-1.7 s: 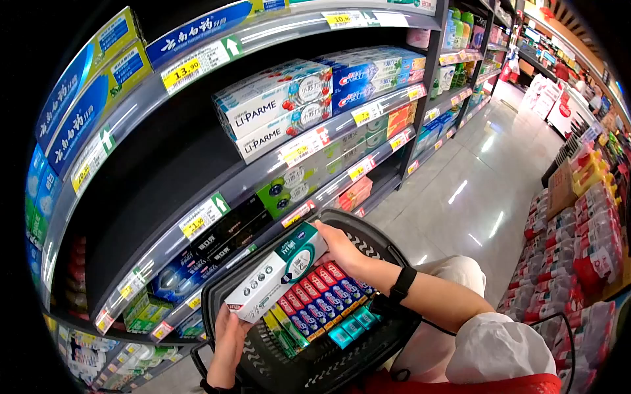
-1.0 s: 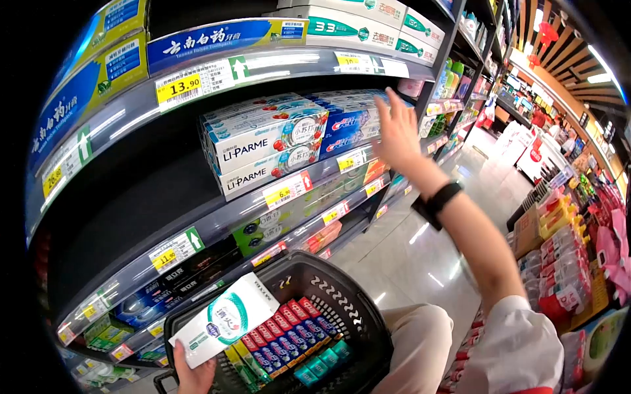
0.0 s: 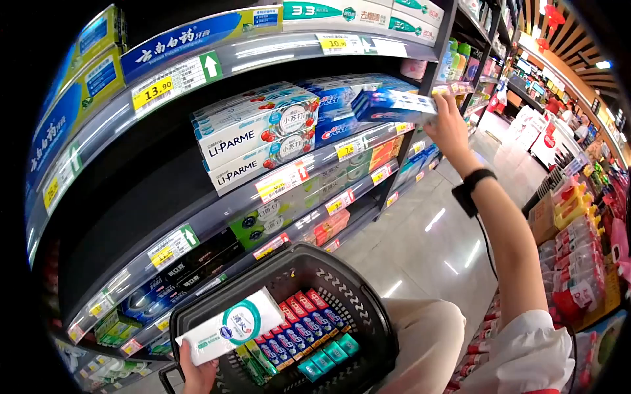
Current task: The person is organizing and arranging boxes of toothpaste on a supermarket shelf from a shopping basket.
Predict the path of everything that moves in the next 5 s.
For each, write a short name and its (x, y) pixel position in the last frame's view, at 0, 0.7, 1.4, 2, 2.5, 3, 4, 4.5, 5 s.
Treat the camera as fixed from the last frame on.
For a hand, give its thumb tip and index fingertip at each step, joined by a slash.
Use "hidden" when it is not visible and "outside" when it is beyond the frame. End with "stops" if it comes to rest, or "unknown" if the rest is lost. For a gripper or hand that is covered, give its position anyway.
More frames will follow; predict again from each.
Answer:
white and teal toothpaste box: (231, 327) (217, 336) (232, 342) (234, 341) (233, 342) (234, 338) (239, 340) (243, 342) (244, 343)
blue Crest toothpaste box: (394, 106) (308, 290) (299, 280) (304, 285) (295, 288) (445, 227) (349, 100) (349, 111) (351, 110)
left hand: (180, 338)/(197, 330) (158, 348)/(178, 343) (168, 350)/(188, 342) (170, 348)/(192, 346) (173, 347)/(190, 341) (175, 344)/(195, 340) (181, 339)/(196, 339) stops
right hand: (429, 121)/(434, 93) (380, 276)/(372, 262) (359, 271)/(365, 246) (366, 267)/(375, 247) (351, 283)/(371, 248) (438, 198)/(429, 191) (377, 101)/(355, 79) (364, 111)/(345, 88) (365, 113)/(349, 86)

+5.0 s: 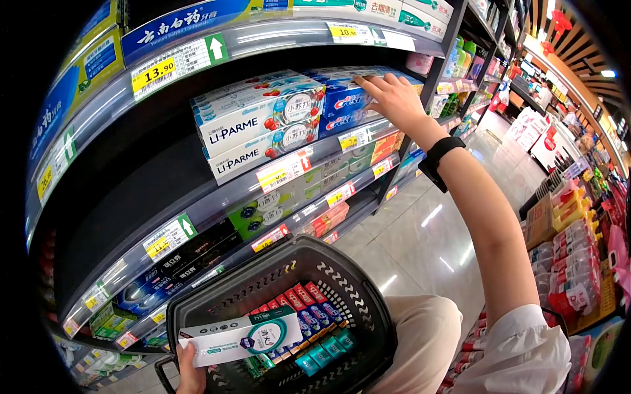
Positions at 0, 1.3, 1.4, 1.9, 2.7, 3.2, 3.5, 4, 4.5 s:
white and teal toothpaste box: (242, 337) (228, 337) (218, 334) (164, 335) (182, 348) (176, 323) (175, 319) (181, 325) (182, 328)
white LI-PARME toothpaste box: (263, 120) (259, 123) (256, 124) (264, 317) (231, 313) (238, 300) (230, 195) (245, 125) (247, 125)
left hand: (179, 337)/(192, 335) (167, 344)/(188, 339) (157, 345)/(179, 340) (102, 340)/(116, 331) (126, 358)/(139, 343) (126, 341)/(146, 337) (128, 342)/(147, 337) stops
right hand: (371, 104)/(357, 76) (315, 116)/(301, 78) (325, 124)/(313, 80) (339, 315)/(330, 279) (301, 332)/(302, 278) (323, 301)/(314, 257) (327, 187)/(319, 133) (311, 119)/(301, 79) (301, 124)/(299, 79)

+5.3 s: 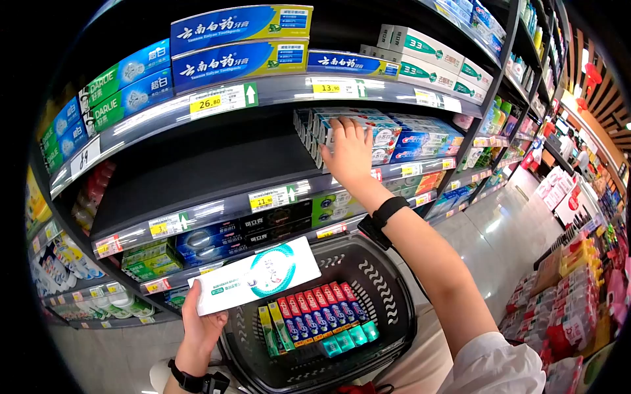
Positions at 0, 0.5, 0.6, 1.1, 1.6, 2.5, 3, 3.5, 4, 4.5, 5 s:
white and teal toothpaste box: (256, 277) (257, 277) (258, 278) (262, 278) (255, 270) (293, 288) (259, 289) (291, 313) (281, 240) (263, 162) (287, 168)
left hand: (193, 277)/(213, 276) (192, 277)/(212, 276) (194, 278)/(214, 277) (196, 276)/(219, 278) (190, 271)/(214, 272) (250, 278)/(282, 273) (244, 289)/(246, 272) (282, 310)/(278, 283) (251, 267)/(246, 231) (242, 163)/(249, 138) (263, 165)/(270, 142)
right hand: (325, 143)/(335, 117) (307, 115)/(321, 94) (305, 112)/(318, 90) (307, 110)/(315, 101) (313, 131)/(320, 113) (333, 325)/(323, 325) (314, 311)/(311, 282) (321, 296)/(321, 265) (356, 282)/(362, 236) (378, 265)/(389, 226) (382, 262)/(391, 227)

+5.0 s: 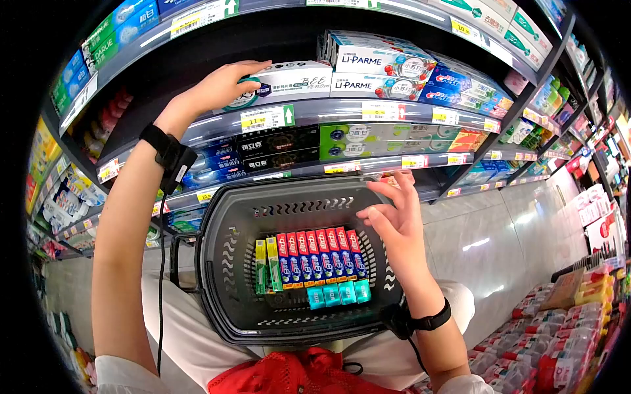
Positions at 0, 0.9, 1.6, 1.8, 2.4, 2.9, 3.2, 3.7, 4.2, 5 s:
white and teal toothpaste box: (279, 84) (248, 112) stops
white and teal toothpaste box: (307, 298) (307, 298) (322, 292) (325, 291) (308, 238) (259, 219) (268, 225) (270, 222) (265, 231) (261, 234)
left hand: (256, 82)/(269, 59) (316, 218)/(327, 210) (307, 306)/(323, 277) (319, 302)/(330, 278) (249, 217)/(272, 228) (229, 206)/(264, 233) (238, 209)/(259, 221) (235, 212)/(254, 207) (233, 214)/(253, 213) (232, 211)/(255, 221)
right hand: (372, 211)/(396, 170) (421, 190)/(425, 170) (445, 196)/(438, 170) (433, 188)/(432, 164) (347, 212)/(356, 192) (348, 195)/(341, 196) (353, 191)/(344, 195) (358, 194)/(353, 179) (353, 191)/(346, 191) (340, 199)/(336, 207)

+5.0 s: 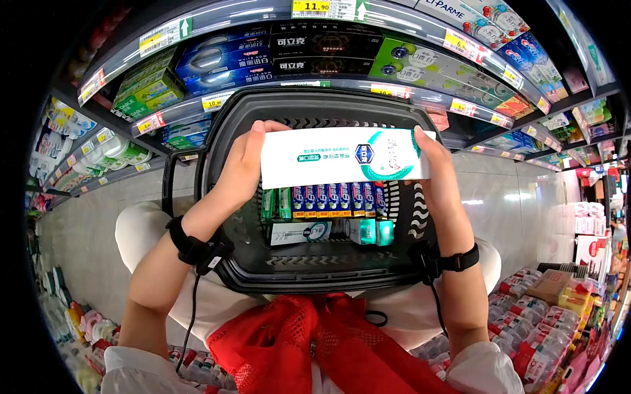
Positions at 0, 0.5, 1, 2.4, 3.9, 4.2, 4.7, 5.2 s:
white and teal toothpaste box: (347, 157) (350, 158) (351, 159) (355, 163) (349, 160) (345, 180) (333, 167) (275, 212)
right hand: (418, 127)/(401, 134) (426, 129)/(408, 126) (426, 127)/(408, 127) (449, 129)/(416, 131) (440, 128)/(409, 126) (409, 136)/(391, 152) (406, 120)/(365, 130) (339, 202)/(330, 166)

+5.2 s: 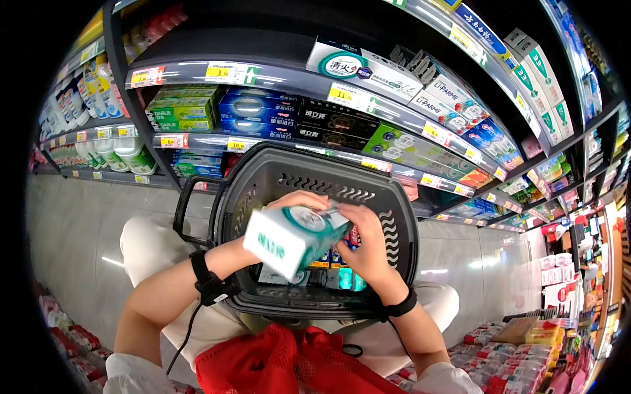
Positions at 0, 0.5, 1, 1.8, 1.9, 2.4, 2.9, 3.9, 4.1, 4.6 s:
white and teal toothpaste box: (298, 236) (350, 104) (351, 64) (318, 144) (327, 117) (355, 47) (344, 36) (369, 43) stops
left hand: (314, 242)/(324, 208) (305, 190)/(302, 139) (296, 182)/(301, 143) (286, 167)/(286, 128) (285, 158)/(283, 111) (261, 130)/(262, 99) (278, 138)/(283, 116) (289, 147)/(298, 135) unknown
right hand: (340, 239)/(342, 210) (381, 125)/(390, 92) (370, 71)/(371, 45) (345, 158)/(341, 108) (348, 132)/(342, 90) (369, 68)/(373, 39) (343, 39)/(363, 20) (316, 37)/(328, 28) (311, 25)/(335, 25) (392, 156)/(403, 130)

